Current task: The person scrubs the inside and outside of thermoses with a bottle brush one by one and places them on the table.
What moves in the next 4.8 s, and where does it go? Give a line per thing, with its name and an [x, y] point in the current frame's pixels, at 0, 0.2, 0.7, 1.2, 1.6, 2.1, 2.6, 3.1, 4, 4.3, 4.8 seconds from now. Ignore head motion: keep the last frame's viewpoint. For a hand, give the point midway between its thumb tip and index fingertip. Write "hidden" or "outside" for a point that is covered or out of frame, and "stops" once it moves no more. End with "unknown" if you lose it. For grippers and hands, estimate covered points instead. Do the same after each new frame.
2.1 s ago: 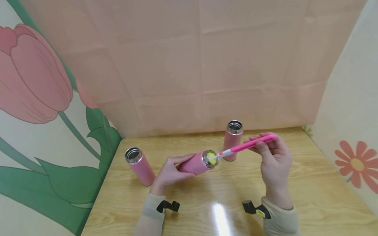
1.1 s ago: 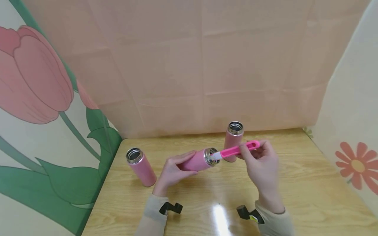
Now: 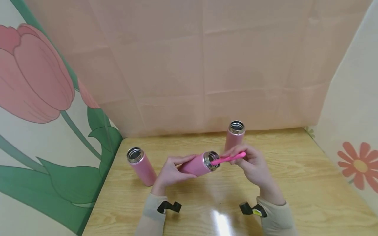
pink bottle brush with yellow sponge head: [214, 163] [215, 162] [214, 159] [220, 154] [233, 152] [239, 160] [235, 155] [232, 153] [215, 154] [215, 158] [214, 155]
right hand: [238, 157] [239, 156] [239, 150] [251, 141] [270, 137] [279, 152] [272, 148] [267, 146] [240, 147] stops

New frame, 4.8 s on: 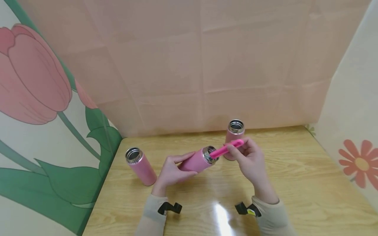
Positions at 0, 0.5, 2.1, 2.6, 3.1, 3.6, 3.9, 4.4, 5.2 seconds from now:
pink thermos: [197, 162] [195, 161] [187, 158] [191, 158] [194, 162] [193, 162] [194, 162] [196, 162] [194, 158]
pink bottle brush with yellow sponge head: [213, 155] [225, 149] [291, 137] [268, 144] [259, 148] [252, 146] [250, 143] [249, 136] [253, 138]
left hand: [203, 163] [202, 163] [195, 159] [198, 158] [203, 162] [203, 163] [203, 163] [203, 163] [201, 160]
right hand: [238, 147] [258, 136] [347, 140] [317, 132] [303, 131] [296, 132] [295, 131] [293, 131] [297, 133]

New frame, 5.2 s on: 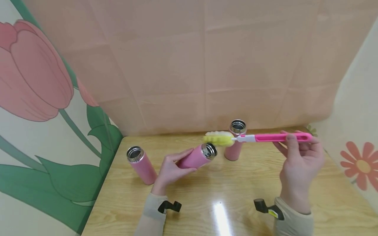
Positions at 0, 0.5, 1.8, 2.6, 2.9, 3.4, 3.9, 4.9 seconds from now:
pink bottle brush with yellow sponge head: [255, 138] [258, 140] [254, 145] [266, 145] [271, 141] [256, 133] [241, 133] [238, 137]
left hand: [202, 160] [201, 158] [200, 158] [198, 157] [197, 156] [195, 147] [198, 143] [199, 144]
right hand: [300, 134] [301, 135] [302, 134] [313, 132] [321, 133] [302, 131] [280, 136] [278, 136]

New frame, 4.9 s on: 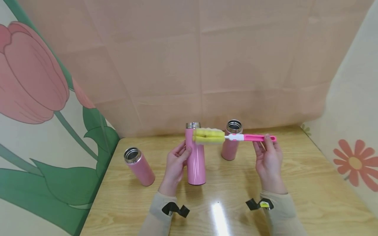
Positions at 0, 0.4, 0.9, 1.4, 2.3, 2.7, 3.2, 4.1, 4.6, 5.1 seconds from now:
pink thermos: [196, 155] [195, 154] [193, 153] [191, 151] [189, 150] [195, 154] [200, 156] [202, 159] [199, 156] [196, 152]
pink bottle brush with yellow sponge head: [235, 137] [234, 139] [233, 142] [232, 147] [231, 157] [234, 144] [235, 140] [236, 137] [235, 138] [231, 145]
left hand: [197, 144] [196, 143] [193, 142] [192, 142] [189, 140] [196, 143] [198, 144] [205, 148] [201, 146] [197, 144]
right hand: [274, 135] [272, 135] [271, 135] [267, 135] [261, 138] [270, 136] [273, 136] [275, 137] [273, 136] [267, 136]

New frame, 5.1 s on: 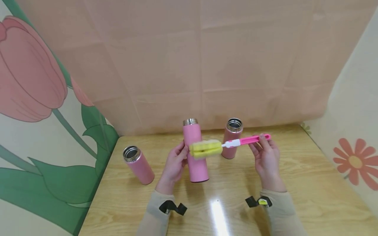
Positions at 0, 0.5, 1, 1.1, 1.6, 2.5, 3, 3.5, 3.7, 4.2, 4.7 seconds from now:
pink thermos: [196, 151] [192, 149] [192, 149] [193, 149] [198, 154] [199, 158] [202, 158] [201, 157] [201, 157] [198, 154] [196, 152]
pink bottle brush with yellow sponge head: [232, 144] [229, 153] [228, 156] [227, 153] [232, 141] [236, 137] [237, 135] [236, 136] [236, 137] [234, 143] [232, 149]
left hand: [197, 143] [194, 141] [194, 141] [194, 141] [200, 146] [205, 148] [205, 148] [204, 147] [203, 147] [201, 146] [198, 144]
right hand: [267, 135] [262, 136] [259, 137] [260, 136] [269, 134] [276, 134] [278, 134] [276, 134] [275, 134] [271, 135] [266, 135]

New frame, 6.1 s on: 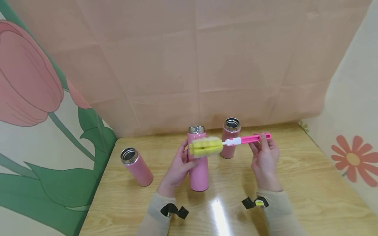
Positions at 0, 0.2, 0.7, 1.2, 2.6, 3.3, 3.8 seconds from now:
pink bottle brush with yellow sponge head: [232, 142] [233, 140] [234, 139] [235, 138] [230, 154] [236, 140] [237, 138]
right hand: [269, 134] [271, 133] [273, 133] [274, 133] [262, 134] [274, 134] [277, 133]

